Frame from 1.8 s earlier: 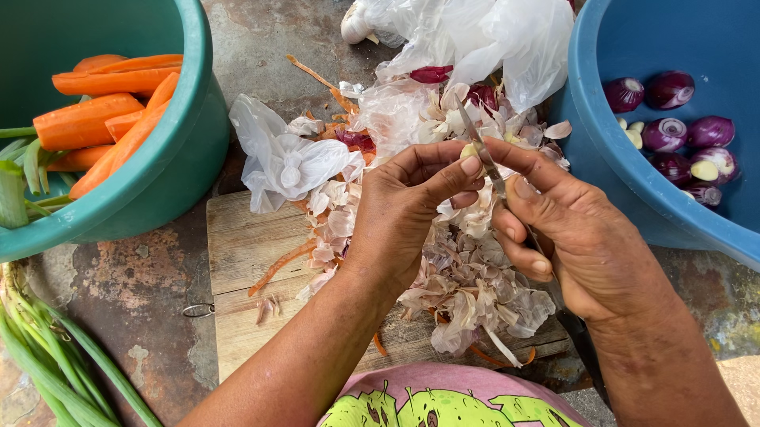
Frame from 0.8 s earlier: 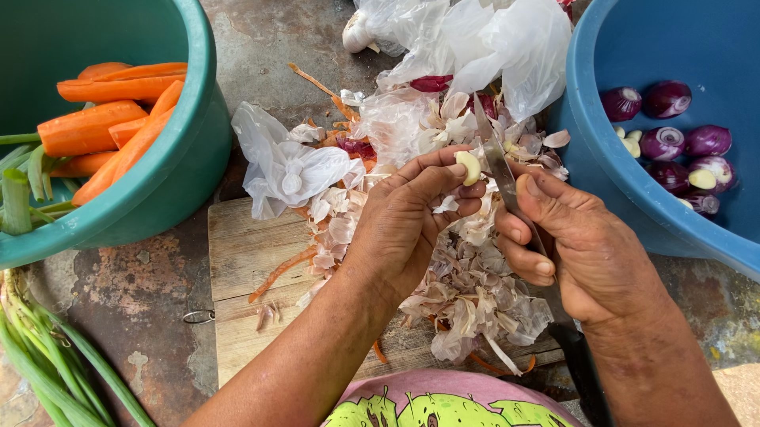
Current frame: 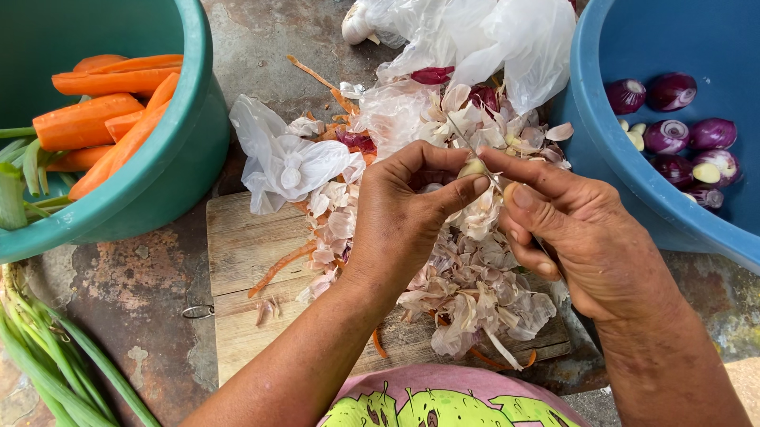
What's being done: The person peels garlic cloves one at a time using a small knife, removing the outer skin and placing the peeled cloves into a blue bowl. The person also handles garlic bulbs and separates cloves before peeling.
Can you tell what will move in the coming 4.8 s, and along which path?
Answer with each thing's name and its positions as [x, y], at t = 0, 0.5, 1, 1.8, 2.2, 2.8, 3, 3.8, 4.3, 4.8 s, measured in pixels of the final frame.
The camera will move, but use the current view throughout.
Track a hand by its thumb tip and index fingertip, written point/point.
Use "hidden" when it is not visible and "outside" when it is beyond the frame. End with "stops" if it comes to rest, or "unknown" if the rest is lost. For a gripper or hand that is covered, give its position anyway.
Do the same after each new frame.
black-handled knife: [533, 235] [547, 239] [545, 238] [548, 237] [559, 238] [590, 241] [583, 247] [570, 250] [567, 250] [565, 262]
small garlic clove: [473, 168] [485, 168] [482, 163] [483, 164] [476, 163] [547, 133] [561, 48] hidden hidden hidden
pile of garlic skins: [457, 267] [457, 267] [457, 267] [457, 267] [457, 267] [457, 267] [457, 267] [457, 267] [462, 227] [454, 223]
left hand: [481, 182]/[472, 164] [471, 176]/[477, 155] [467, 170]/[474, 155] [465, 168]/[477, 154] [461, 158]/[477, 146] [539, 125]/[546, 116] [558, 55]/[558, 39] [480, 279]/[486, 200] [407, 225]/[432, 192] [424, 147]/[434, 114]
right hand: [519, 194]/[491, 161] [551, 174]/[510, 161] [544, 175]/[505, 166] [545, 169]/[526, 193] [558, 163]/[529, 179] [608, 153]/[562, 146] [583, 164]/[542, 155] [554, 181]/[532, 191] [547, 181]/[541, 172] [533, 199]/[509, 180]

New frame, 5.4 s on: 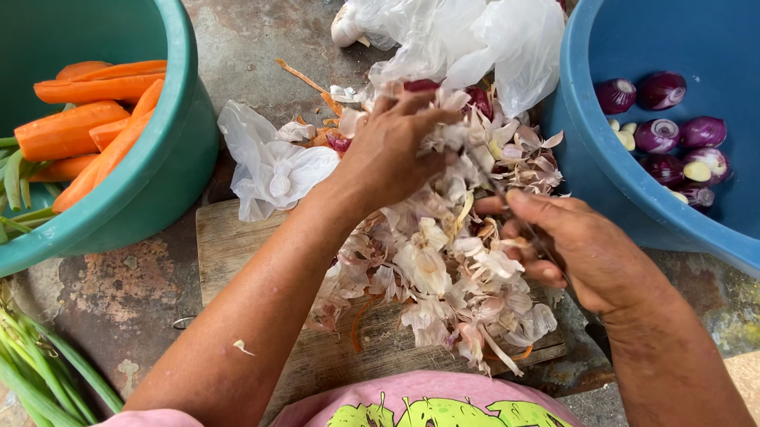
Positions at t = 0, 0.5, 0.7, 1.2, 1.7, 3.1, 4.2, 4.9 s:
black-handled knife: [550, 255] [547, 234] [530, 225] [547, 243] [535, 233] [603, 305] stops
garlic bulb: [349, 27] [349, 27] [349, 27] [349, 27] hidden [464, 196] [452, 171] [465, 186]
pile of garlic skins: [433, 237] [412, 245] stops
left hand: [449, 162]/[455, 118] [403, 113]/[426, 96] [339, 103]/[358, 88] [337, 79]/[344, 72] [372, 30]/outside [450, 137]/[480, 175] [453, 143]/[452, 148] [402, 147]/[456, 171]
right hand: [519, 197]/[487, 213] [526, 190]/[499, 188] [471, 203]/[466, 159] [428, 228]/[434, 205] [452, 212]/[456, 193] [472, 166]/[483, 164] [467, 168]/[461, 156] [512, 151]/[484, 150]

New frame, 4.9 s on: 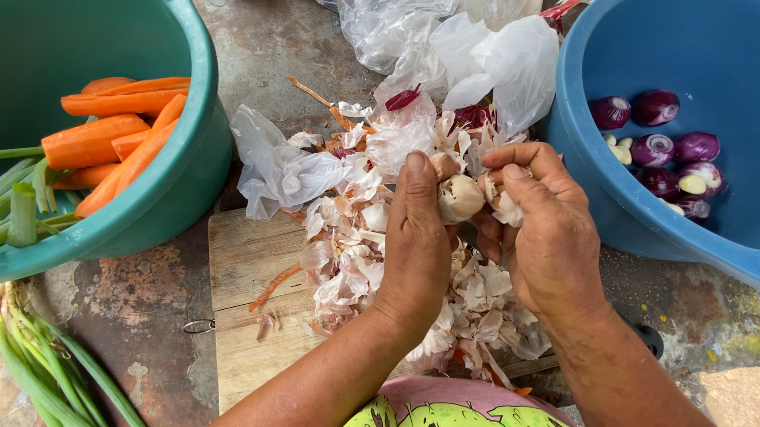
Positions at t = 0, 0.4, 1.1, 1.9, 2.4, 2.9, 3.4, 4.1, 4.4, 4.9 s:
black-handled knife: [629, 329] [629, 329] [629, 329] [519, 262] [511, 235] [467, 185] [462, 184] [453, 195] [447, 195] [459, 206]
garlic bulb: [471, 197] [453, 185] [478, 205] [425, 263] stops
large garlic clove: hidden hidden hidden [381, 125] [363, 126] [443, 155] [444, 158] [456, 168] stops
left hand: [412, 160]/[462, 183] [455, 165]/[456, 192] [428, 171]/[457, 204] [381, 124]/[379, 105] [370, 127]/[367, 107] [451, 165]/[450, 139] [447, 170]/[453, 140] [436, 150]/[461, 183] [427, 143]/[450, 172] [422, 143]/[446, 174]
right hand: [516, 165]/[488, 164] [455, 204]/[463, 168] [519, 190]/[475, 189] [525, 282]/[529, 254] [511, 261]/[509, 228] [475, 208]/[464, 162] [476, 211]/[465, 185] [465, 229]/[468, 158] [466, 234]/[459, 150] [476, 234]/[463, 160]

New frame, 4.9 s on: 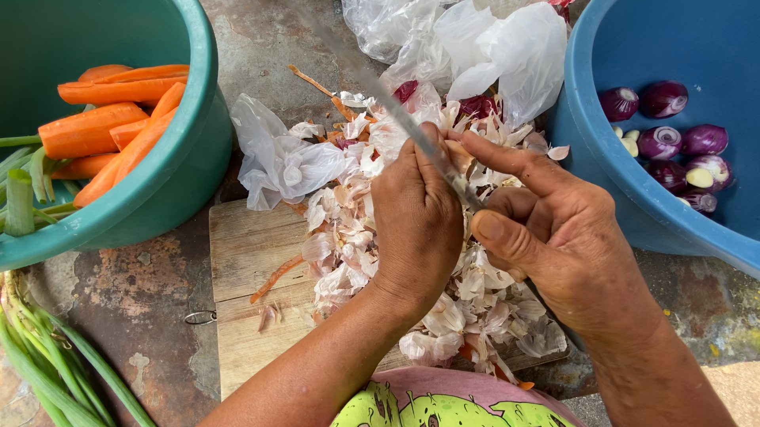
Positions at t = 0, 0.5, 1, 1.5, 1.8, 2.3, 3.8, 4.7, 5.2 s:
black-handled knife: [465, 196] [465, 186] [454, 174] [447, 165] [468, 159] [530, 180] [527, 188] [489, 197] [524, 188]
large garlic clove: [456, 155] [458, 151] [458, 156] [464, 164] [469, 173] [478, 189] [461, 187] [449, 164] [453, 164]
left hand: [428, 131]/[452, 164] [426, 129]/[457, 151] [430, 138]/[461, 165] [446, 151]/[464, 180] [456, 154]/[473, 182] [456, 149]/[498, 181] [461, 178]/[475, 163] [464, 182]/[462, 153] [454, 167]/[451, 147]
right hand: [483, 224]/[470, 149] [495, 219]/[467, 145] [477, 215]/[469, 153] [469, 214]/[475, 160] [483, 190]/[488, 178] [568, 156]/[504, 176] [550, 158]/[519, 175] [505, 210]/[477, 169] [539, 183]/[507, 195]

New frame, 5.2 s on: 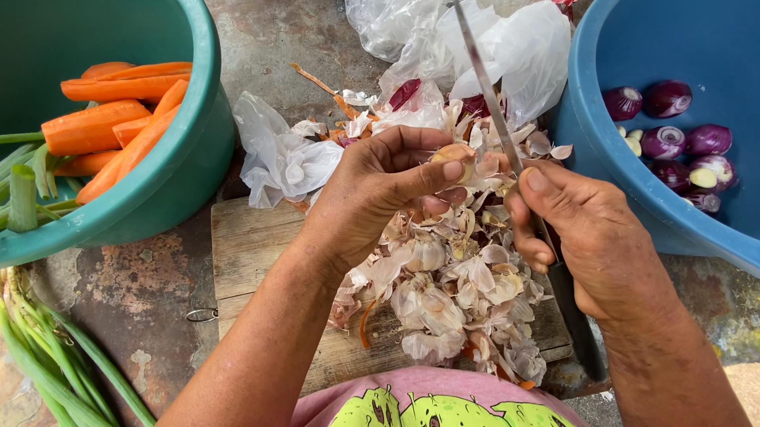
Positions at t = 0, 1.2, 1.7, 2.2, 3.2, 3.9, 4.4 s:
black-handled knife: [524, 187] [489, 178] [526, 183] [495, 184] [499, 188] [510, 189] [529, 191]
large garlic clove: [452, 163] [459, 152] [462, 160] [454, 148] [464, 165] [474, 172] [461, 151]
left hand: [453, 166]/[450, 146] [460, 158]/[475, 157] [460, 168]/[474, 142] [464, 151]/[470, 128] [473, 160]/[475, 147] [483, 171]/[478, 163] [451, 148]/[462, 119]
right hand: [539, 182]/[507, 195] [514, 204]/[487, 160] [556, 173]/[514, 151] [512, 187]/[483, 152] [522, 196]/[486, 163] [532, 189]/[493, 166] [531, 179]/[504, 181]

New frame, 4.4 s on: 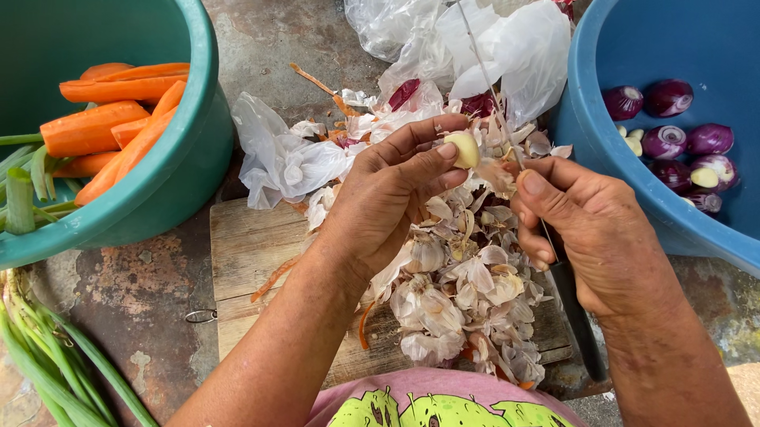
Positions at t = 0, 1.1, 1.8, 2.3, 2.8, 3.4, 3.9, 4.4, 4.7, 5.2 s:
black-handled knife: [530, 190] [523, 187] [510, 199] [524, 189] [542, 186] [506, 195] [526, 189] [549, 202] [543, 224] [529, 230]
large garlic clove: [462, 149] [474, 168] [468, 173] [477, 169] [467, 162] [471, 160] [475, 158] [490, 151] [506, 135] [689, 128]
left hand: [452, 147]/[462, 118] [490, 178]/[481, 155] [477, 191]/[472, 151] [479, 176]/[473, 138] [454, 164]/[466, 140] [450, 158]/[471, 133] [454, 153]/[475, 141] [463, 150]/[488, 124] [487, 138]/[504, 103] [695, 86]/[684, 50]
right hand: [532, 178]/[505, 180] [548, 174]/[507, 158] [532, 208]/[494, 169] [544, 180]/[506, 164] [548, 169]/[521, 146] [509, 196]/[496, 147] [540, 173]/[510, 152] [554, 166]/[528, 178] [526, 191]/[513, 208] [523, 224]/[526, 235]

